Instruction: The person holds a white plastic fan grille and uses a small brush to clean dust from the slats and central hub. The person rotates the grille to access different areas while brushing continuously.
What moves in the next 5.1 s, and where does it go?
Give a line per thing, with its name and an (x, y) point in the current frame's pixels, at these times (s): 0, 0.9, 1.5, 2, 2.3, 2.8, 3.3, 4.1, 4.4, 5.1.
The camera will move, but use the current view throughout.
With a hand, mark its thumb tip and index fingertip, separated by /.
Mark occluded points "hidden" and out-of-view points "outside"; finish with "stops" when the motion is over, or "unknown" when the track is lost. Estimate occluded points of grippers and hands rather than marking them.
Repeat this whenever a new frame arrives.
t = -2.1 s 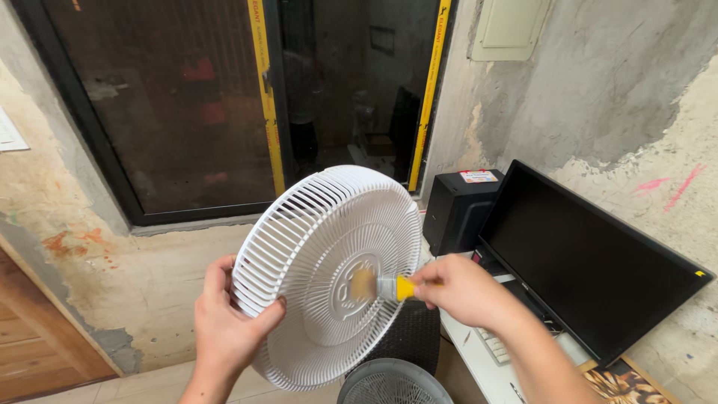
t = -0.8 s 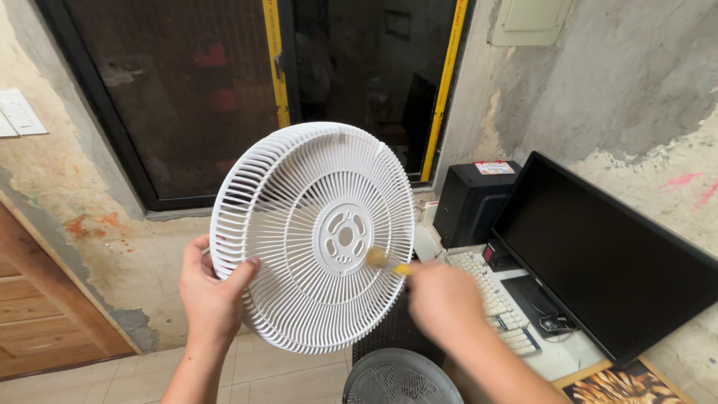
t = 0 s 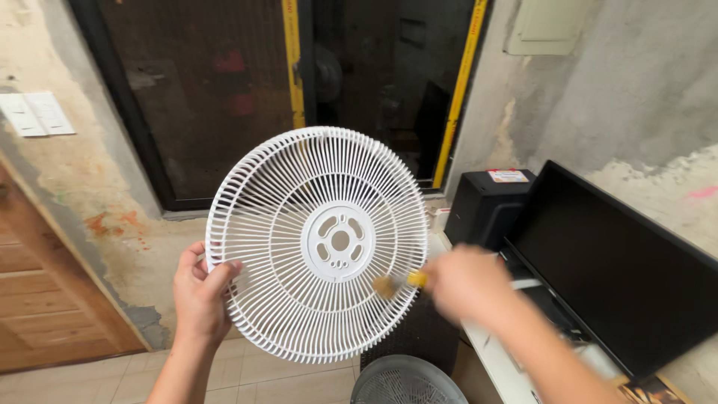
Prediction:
white plastic fan grille: (320, 244) (319, 212) (313, 217) (313, 231) (309, 230) (314, 223) (317, 225) (317, 237) (326, 236) (324, 242)
yellow-handled paintbrush: (408, 282) (342, 306) (341, 280) (392, 225) (362, 260) (405, 181) (398, 200) (395, 213) (403, 208) (419, 245)
left hand: (232, 263)/(218, 241) (267, 257)/(223, 225) (282, 272)/(233, 245) (276, 284)/(226, 253) (268, 286)/(216, 250) (258, 279)/(210, 236) (260, 280)/(216, 233) (265, 284)/(223, 232) (269, 282)/(229, 233) (262, 294)/(222, 244)
right hand: (438, 295)/(431, 293) (374, 327)/(362, 315) (361, 295)/(358, 279) (419, 240)/(412, 233) (383, 256)/(377, 260) (429, 192)/(427, 204) (430, 200)/(428, 206) (420, 215)/(418, 220) (428, 219)/(429, 229) (450, 242)/(443, 252)

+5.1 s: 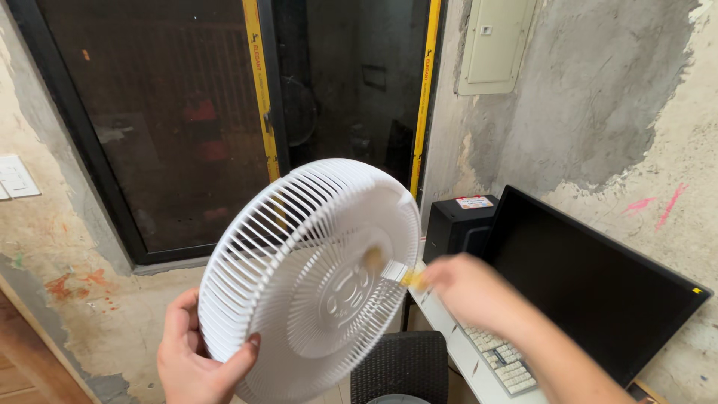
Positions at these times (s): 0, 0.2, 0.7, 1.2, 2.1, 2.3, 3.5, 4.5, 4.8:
white plastic fan grille: (312, 279) (316, 275) (324, 285) (364, 328) (336, 294) (333, 320) (335, 320) (340, 324) (327, 296)
yellow-handled paintbrush: (402, 274) (418, 244) (454, 232) (434, 236) (374, 333) (394, 341) (380, 349) (399, 309) (376, 318)
left hand: (253, 337)/(211, 290) (255, 337)/(211, 293) (240, 358)/(206, 318) (261, 331)/(260, 288) (319, 275)/(317, 302) (315, 282)/(320, 306) (313, 289)/(323, 303) (300, 295)/(313, 308) (319, 313)/(320, 328)
right hand: (429, 269)/(425, 279) (433, 261)/(431, 274) (428, 261)/(450, 246) (428, 299)/(430, 255) (388, 338)/(392, 341) (405, 338)/(411, 346) (397, 355)/(410, 353) (406, 318)/(414, 313) (397, 323)/(406, 321)

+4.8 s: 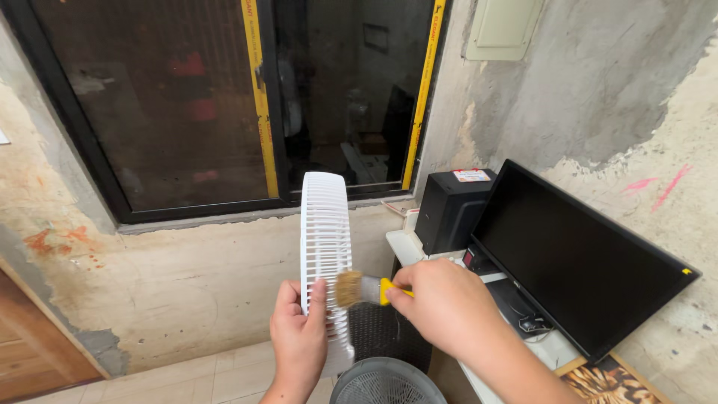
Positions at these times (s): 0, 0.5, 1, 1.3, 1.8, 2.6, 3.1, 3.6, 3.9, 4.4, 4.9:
white plastic fan grille: (326, 267) (347, 247) (382, 277) (391, 285) (415, 277) (487, 258) (565, 259) (594, 249) (660, 254) (702, 269) outside
yellow-handled paintbrush: (377, 291) (419, 195) (441, 190) (433, 199) (498, 277) (570, 326) (684, 344) outside outside outside outside
left hand: (318, 283)/(318, 298) (343, 319)/(333, 320) (370, 362)/(348, 351) (380, 328)/(370, 296) (414, 266)/(407, 276) (494, 295)/(486, 287) (571, 324)/(553, 317) (607, 331)/(584, 321) (645, 355)/(625, 336) (691, 379)/(666, 364) (715, 308)/outside
right hand: (398, 296)/(407, 294) (412, 213)/(411, 230) (404, 204)/(446, 196) (402, 230)/(448, 201) (499, 286)/(500, 277) (593, 335)/(595, 330) outside outside outside outside outside

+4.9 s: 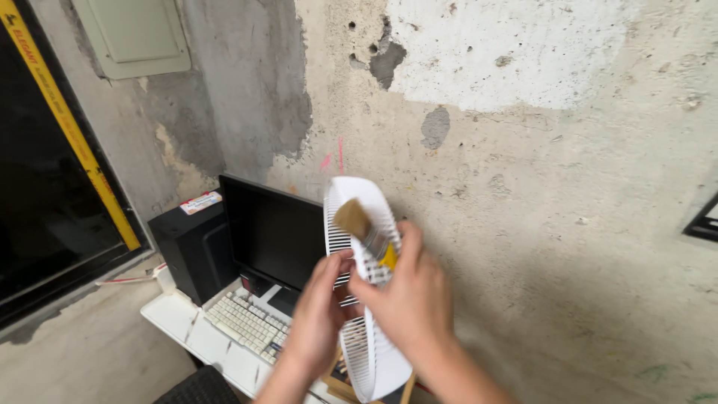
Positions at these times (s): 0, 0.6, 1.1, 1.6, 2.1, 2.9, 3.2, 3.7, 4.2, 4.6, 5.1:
white plastic fan grille: (365, 286) (333, 307) (327, 302) (315, 277) (322, 262) (329, 270) (325, 281) (313, 275) (307, 270) (316, 274) (311, 270)
yellow-handled paintbrush: (376, 241) (413, 283) (397, 287) (392, 279) (421, 270) (384, 282) (369, 289) (383, 279) (368, 273) (434, 270) (388, 269)
left hand: (329, 268)/(351, 259) (321, 269)/(332, 269) (337, 262)/(337, 261) (342, 264)/(346, 272) (342, 256)/(349, 262) (340, 257)/(347, 254) (338, 259)/(341, 263) (332, 260)/(335, 265) (328, 259)/(336, 255) (319, 258)/(329, 257) (318, 264)/(327, 265)
right hand: (356, 271)/(404, 223) (410, 298)/(411, 294) (398, 295)/(411, 294) (409, 298)/(417, 302) (425, 275)/(433, 281) (419, 300)/(396, 269) (416, 296)/(411, 278) (411, 302)/(399, 279) (385, 275)/(391, 267) (457, 302)/(437, 276) (417, 293)/(411, 273)

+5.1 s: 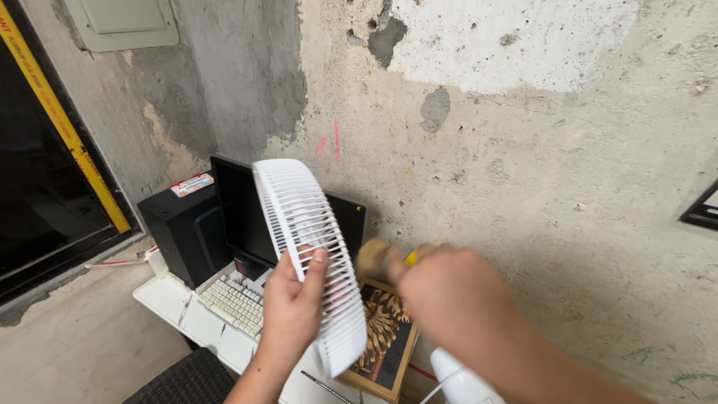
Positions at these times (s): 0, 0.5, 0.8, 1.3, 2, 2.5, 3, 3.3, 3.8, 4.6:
white plastic fan grille: (314, 261) (308, 253) (313, 252) (306, 239) (310, 222) (314, 211) (300, 212) (317, 245) (312, 242) (284, 227)
yellow-handled paintbrush: (396, 260) (399, 280) (405, 253) (386, 271) (420, 247) (426, 248) (404, 223) (421, 238) (417, 289) (395, 278)
left hand: (323, 255)/(331, 256) (331, 256)/(337, 257) (332, 260)/(337, 261) (350, 275)/(350, 263) (356, 284)/(353, 272) (359, 294)/(355, 277) (347, 292)/(344, 275) (325, 290)/(337, 272) (335, 294)/(341, 282) (326, 291)/(326, 277)
right hand: (427, 286)/(420, 265) (419, 290)/(403, 273) (423, 275)/(418, 260) (413, 290)/(406, 270) (433, 262)/(435, 256) (440, 252)/(442, 255) (423, 243)/(428, 241) (412, 259)/(411, 258) (445, 313)/(426, 284) (424, 293)/(417, 271)

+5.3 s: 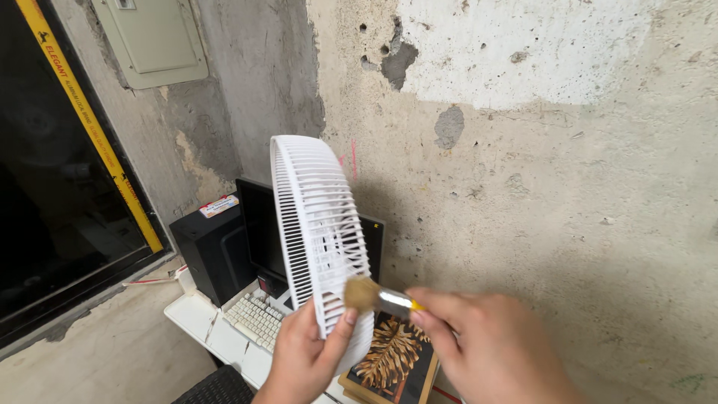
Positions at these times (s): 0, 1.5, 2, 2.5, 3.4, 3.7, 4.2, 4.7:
white plastic fan grille: (322, 247) (316, 232) (317, 247) (302, 278) (322, 284) (322, 289) (318, 298) (331, 295)
yellow-handled paintbrush: (396, 301) (367, 235) (340, 328) (410, 326) (424, 288) (431, 270) (413, 279) (440, 289)
left hand: (351, 317)/(348, 302) (362, 347)/(357, 324) (309, 232)/(325, 229) (286, 249)/(306, 250) (308, 256)/(328, 256) (308, 240)/(329, 246) (314, 245)/(329, 250) (321, 237)/(338, 243)
right hand: (414, 311)/(410, 295) (334, 304)/(383, 255) (329, 346)/(369, 309) (426, 346)/(440, 356) (394, 286)/(407, 307) (467, 299)/(449, 268) (439, 305)/(425, 283) (482, 304)/(477, 300)

